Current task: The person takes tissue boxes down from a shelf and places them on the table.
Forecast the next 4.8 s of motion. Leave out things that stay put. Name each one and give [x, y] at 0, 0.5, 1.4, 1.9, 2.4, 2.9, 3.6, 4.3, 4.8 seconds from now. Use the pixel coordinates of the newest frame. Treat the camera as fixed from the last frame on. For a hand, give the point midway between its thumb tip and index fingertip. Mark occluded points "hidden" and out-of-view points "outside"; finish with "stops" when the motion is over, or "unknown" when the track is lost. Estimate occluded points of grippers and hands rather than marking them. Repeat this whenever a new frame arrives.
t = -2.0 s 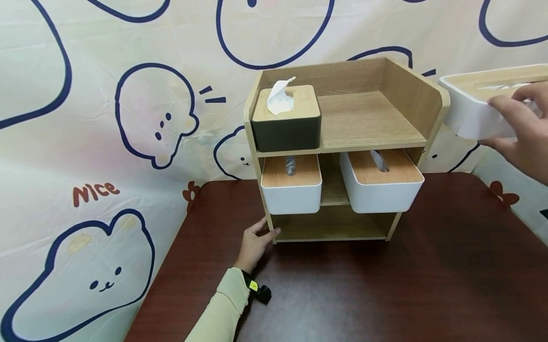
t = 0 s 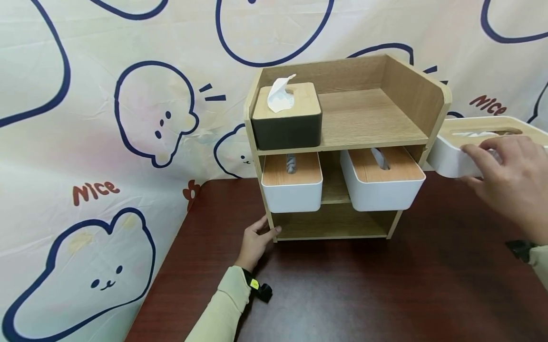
white tissue box with pale wooden lid: [485, 144] [482, 154] [476, 172] [474, 179] [469, 183] [462, 191] [454, 198] [450, 205] [446, 209]
right hand: [459, 156] [457, 174] [449, 189] [443, 195] [439, 201] [432, 205] [426, 212] [424, 218] [421, 221]

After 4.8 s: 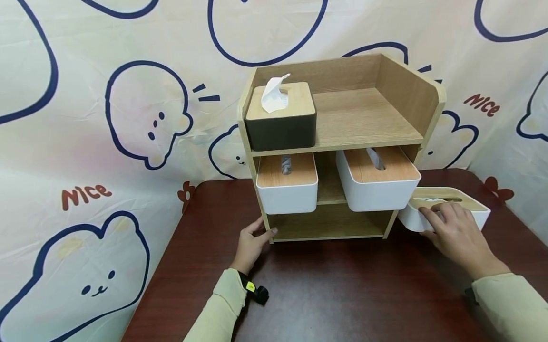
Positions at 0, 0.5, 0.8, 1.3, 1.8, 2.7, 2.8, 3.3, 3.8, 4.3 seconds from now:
right hand: [416, 220] [415, 221] [415, 222] [413, 223] [411, 227] [412, 229] [412, 230] [413, 233] [413, 234] [407, 230]

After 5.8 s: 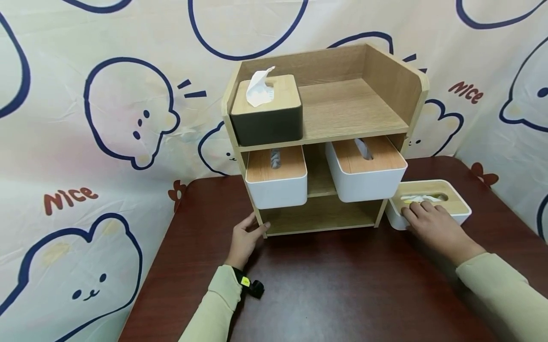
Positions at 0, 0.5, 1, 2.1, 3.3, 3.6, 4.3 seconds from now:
right hand: [401, 220] [399, 221] [401, 222] [385, 216] [386, 202] [385, 198] [380, 189]

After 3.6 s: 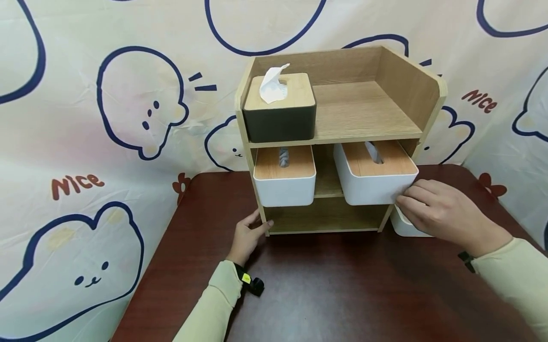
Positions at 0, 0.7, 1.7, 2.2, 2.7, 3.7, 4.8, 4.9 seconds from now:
right hand: [394, 203] [391, 194] [389, 192] [394, 192] [391, 183] [374, 167] [354, 151] [353, 149]

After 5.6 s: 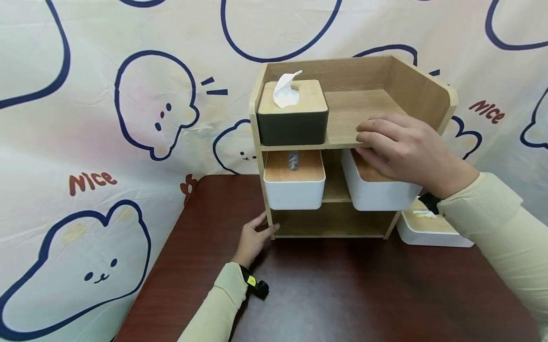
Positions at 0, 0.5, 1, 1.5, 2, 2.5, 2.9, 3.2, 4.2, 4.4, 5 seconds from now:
right hand: [352, 143] [345, 136] [338, 130] [330, 137] [326, 138] [319, 135] [317, 133] [319, 131] [325, 130] stops

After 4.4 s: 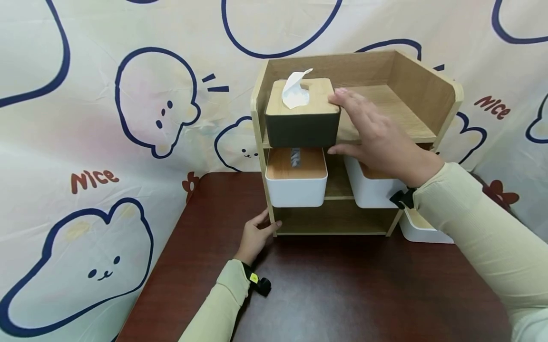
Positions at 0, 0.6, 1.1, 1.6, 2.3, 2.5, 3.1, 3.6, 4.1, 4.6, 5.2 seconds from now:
dark green tissue box with wooden lid: [302, 112] [304, 113] [308, 112] [312, 114] [316, 115] [317, 115] [321, 114] [328, 114] [339, 112] [352, 112] [366, 110]
right hand: [327, 127] [327, 128] [324, 131] [325, 130] [322, 138] [322, 139] [325, 140] [326, 140] [331, 142] [335, 142] [343, 141]

